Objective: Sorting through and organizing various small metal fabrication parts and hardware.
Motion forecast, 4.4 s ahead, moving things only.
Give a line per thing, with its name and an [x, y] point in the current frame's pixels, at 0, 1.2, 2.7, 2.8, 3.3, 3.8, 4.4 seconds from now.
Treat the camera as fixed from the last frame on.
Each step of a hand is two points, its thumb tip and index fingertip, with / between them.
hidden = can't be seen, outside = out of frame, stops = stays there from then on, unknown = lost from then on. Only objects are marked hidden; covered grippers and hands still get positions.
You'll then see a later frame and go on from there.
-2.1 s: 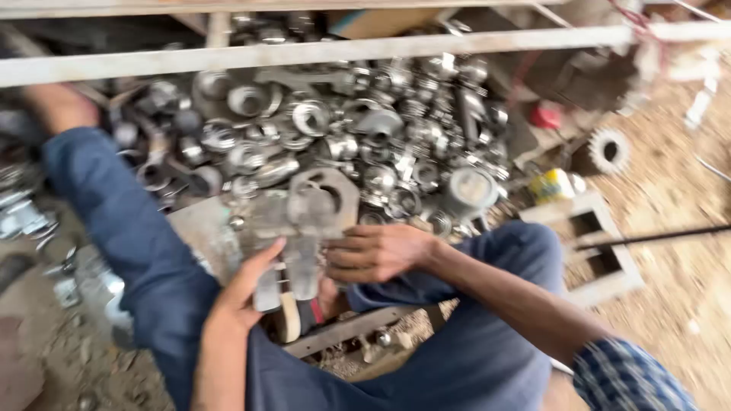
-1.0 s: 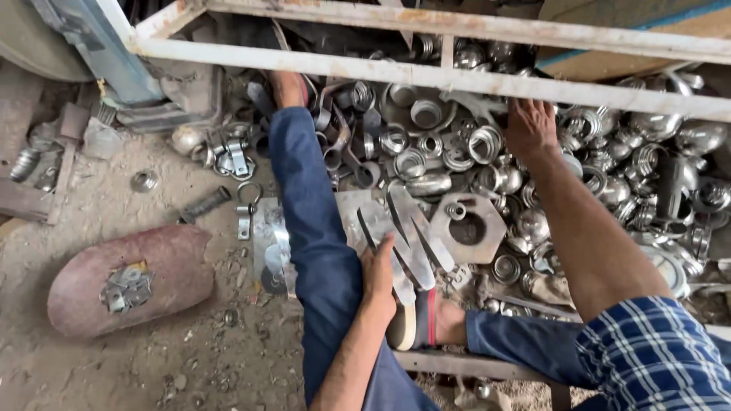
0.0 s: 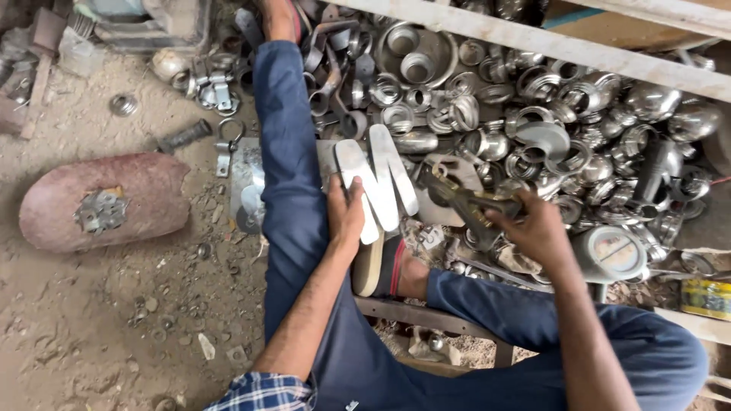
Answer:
silver metal letter M: [375, 183] [401, 200] stops
gold metal letter Y: [468, 205] [487, 231] [455, 200] [468, 199] stops
large silver metal letter D: [247, 180] [247, 180] [247, 180] [247, 180] [247, 180] [227, 178] [295, 160]
curved silver metal cutout: hidden hidden hidden hidden [257, 199] [233, 189] [304, 201]
left hand: [359, 178]/[349, 168] [459, 240]/[470, 240] [205, 176]/[209, 169] [227, 202]/[219, 195] [289, 214]/[237, 203] [235, 215]/[208, 203] [272, 191]/[254, 178]
right hand: [492, 217]/[504, 212] [523, 205]/[521, 194] [454, 240]/[459, 228] [465, 238]/[472, 230] [473, 229]/[483, 218] [477, 231]/[484, 215] [434, 207]/[398, 185]

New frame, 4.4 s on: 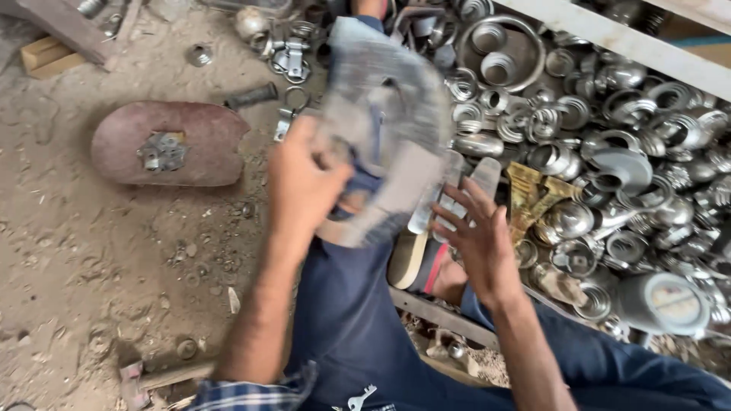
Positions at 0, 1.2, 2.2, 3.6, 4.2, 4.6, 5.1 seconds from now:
silver metal letter M: [459, 192] [459, 192] [448, 204] hidden hidden hidden hidden
gold metal letter Y: [531, 203] [531, 203] [531, 203] [531, 203] [536, 221] [560, 226] [508, 208]
large silver metal letter D: [383, 131] [387, 166] [452, 204] [464, 214] [464, 212] [463, 212] [455, 215]
curved silver metal cutout: [371, 177] [590, 231] [554, 213] [474, 207] [469, 207] [467, 204] [460, 204]
left hand: [343, 160]/[327, 144] [373, 149]/[369, 154] [420, 186]/[414, 187] [456, 213]/[437, 198] [440, 196]/[426, 189] stops
right hand: [505, 210]/[465, 180] [585, 258]/[613, 240] [571, 249]/[582, 223] [507, 237]/[513, 224] [523, 252]/[559, 227] [583, 243]/[569, 232] [511, 239]/[508, 220]

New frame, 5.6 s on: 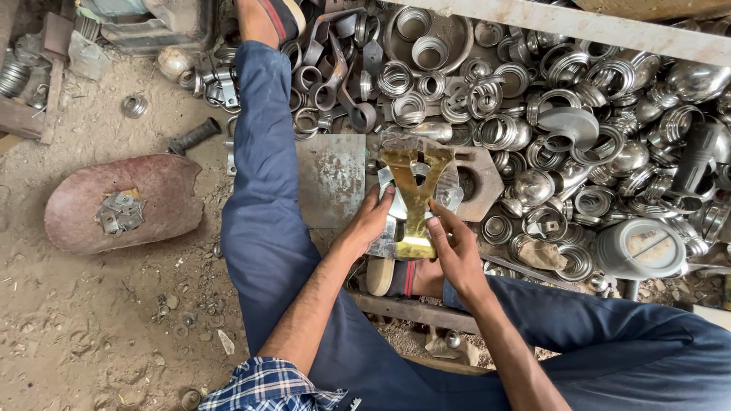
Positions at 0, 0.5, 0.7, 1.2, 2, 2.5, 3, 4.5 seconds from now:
gold metal letter Y: [416, 196] [411, 196] [411, 198] [383, 189] [318, 169] stops
large silver metal letter D: [418, 200] [418, 199] [419, 200] [398, 194] [342, 190] stops
curved silver metal cutout: [397, 196] [425, 191] [431, 194] [409, 190] [342, 184] stops
steel ball finial: [533, 187] [533, 187] [533, 187] [533, 187] [533, 187] [533, 187] [533, 187] [471, 199]
left hand: [390, 189]/[379, 184] [415, 203]/[406, 187] [414, 203]/[407, 191] [391, 193]/[382, 193] [329, 180]/[299, 177] [381, 189]/[336, 155] [436, 208]/[440, 183] [441, 203]/[430, 177]
right hand: [430, 223]/[434, 204] [448, 213]/[469, 206] [431, 221]/[444, 209] [408, 221]/[427, 196] [339, 203]/[366, 192] [418, 223]/[412, 204] [512, 202]/[526, 191] [503, 206]/[498, 206]

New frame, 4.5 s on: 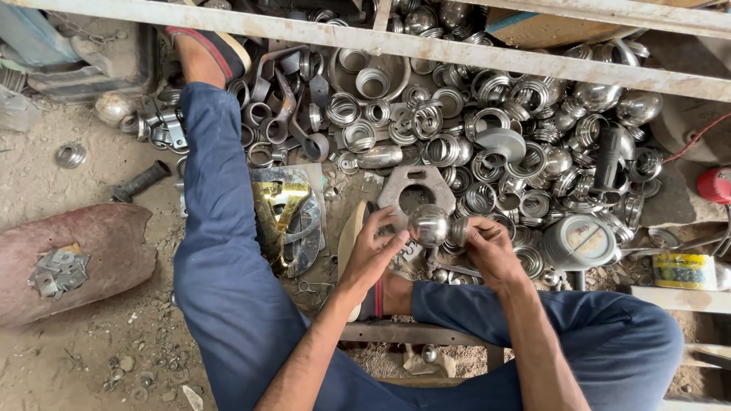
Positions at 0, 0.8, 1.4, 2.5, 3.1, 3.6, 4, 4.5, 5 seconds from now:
steel ball finial: [431, 225] [377, 224] [368, 221] [372, 215] [372, 216] [371, 214] [389, 230] [385, 228] [364, 225]
small steel ball finial: [456, 151] [456, 151] hidden [430, 249] [428, 248] [427, 246] [441, 240] [427, 238] [405, 229]
left hand: [403, 234]/[390, 209] [385, 224]/[380, 212] [389, 236]/[384, 223] [398, 242]/[398, 219] [405, 247]/[395, 217] [405, 246]/[396, 218] [403, 265]/[391, 222] [418, 266]/[416, 238] [400, 256]/[393, 232]
right hand: [460, 228]/[456, 228] [446, 176]/[451, 154] [465, 170]/[461, 142] [425, 277]/[431, 228] [422, 273]/[431, 224] [421, 272]/[433, 224] [444, 252]/[448, 223] [420, 256]/[440, 227] [566, 122]/[630, 89]

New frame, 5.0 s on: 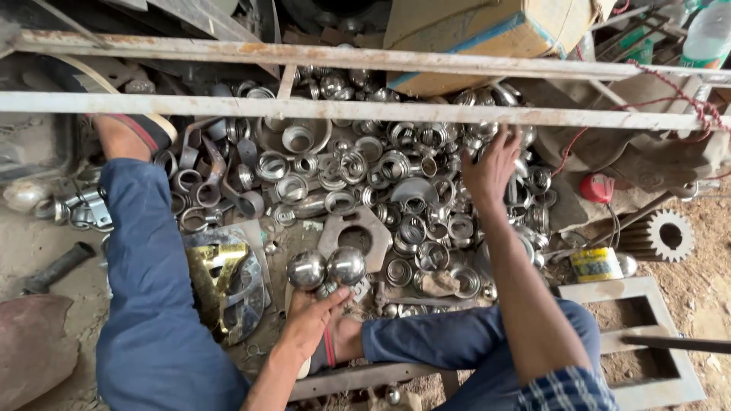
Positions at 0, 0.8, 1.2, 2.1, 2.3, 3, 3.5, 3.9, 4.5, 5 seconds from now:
steel ball finial: [306, 269] [300, 270] [299, 276] [302, 277] [304, 273] [326, 282] [324, 286] [330, 289] [309, 284] [291, 280]
small steel ball finial: [346, 266] [377, 264] [376, 270] [372, 270] [374, 266] [391, 309] [389, 300] [386, 293] [383, 284] [370, 275]
large steel ball finial: [483, 129] [338, 274] [340, 278] [342, 275] [348, 269] [371, 297] [372, 298] [377, 295] [356, 282] [336, 273]
steel ball finial: [523, 134] [523, 134] [523, 134] [536, 135] [521, 176] [371, 261] [372, 253] [376, 252] [353, 244] [337, 237]
left hand: [345, 293]/[336, 271] [336, 300]/[342, 268] [338, 308]/[342, 271] [340, 302]/[333, 297] [343, 292]/[343, 277] [356, 318]/[362, 293] [358, 317]/[358, 308] [363, 318]/[366, 302] [348, 303]/[351, 277] [329, 294]/[336, 284]
right hand: [467, 150]/[505, 119] [371, 286]/[383, 244] [378, 298]/[376, 244] [511, 139]/[555, 125] [498, 177]/[534, 163] [376, 273]/[370, 235] [380, 258]/[373, 229] [387, 253]/[378, 231] [418, 238]/[399, 225] [491, 170]/[526, 131]

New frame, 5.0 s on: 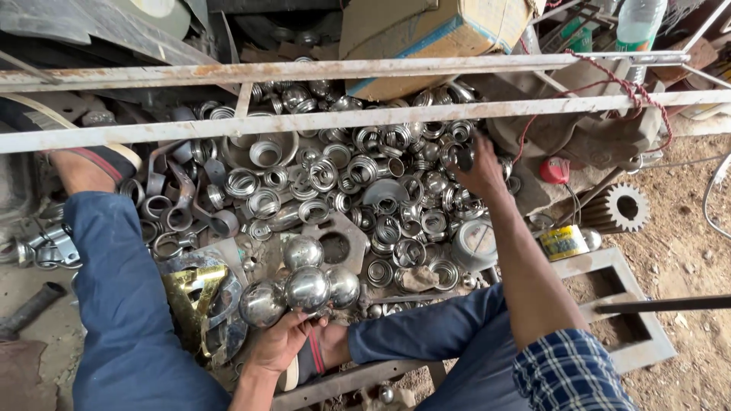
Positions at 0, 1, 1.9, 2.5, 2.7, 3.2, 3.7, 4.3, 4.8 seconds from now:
steel ball finial: [262, 304] [257, 305] [260, 302] outside outside outside outside hidden hidden
large steel ball finial: [307, 290] [302, 289] [307, 284] [155, 332] [25, 400] outside outside hidden hidden
steel ball finial: [303, 255] [296, 256] [294, 252] [69, 331] outside outside outside hidden hidden
steel ball finial: hidden hidden [445, 226] [233, 282] [69, 354] [27, 371] [81, 378] hidden hidden
left hand: [303, 313]/[308, 301] [299, 313]/[301, 293] [301, 308]/[306, 294] [145, 385]/[128, 350] outside outside outside [57, 341]/[22, 333] [268, 300]/[267, 294]
right hand: [448, 167]/[476, 126] [424, 180]/[427, 159] [446, 213]/[438, 209] [207, 311]/[214, 263] [27, 379]/[37, 324] [0, 366]/[7, 370] [248, 305]/[238, 301] [333, 288]/[322, 282] [408, 212]/[410, 193]

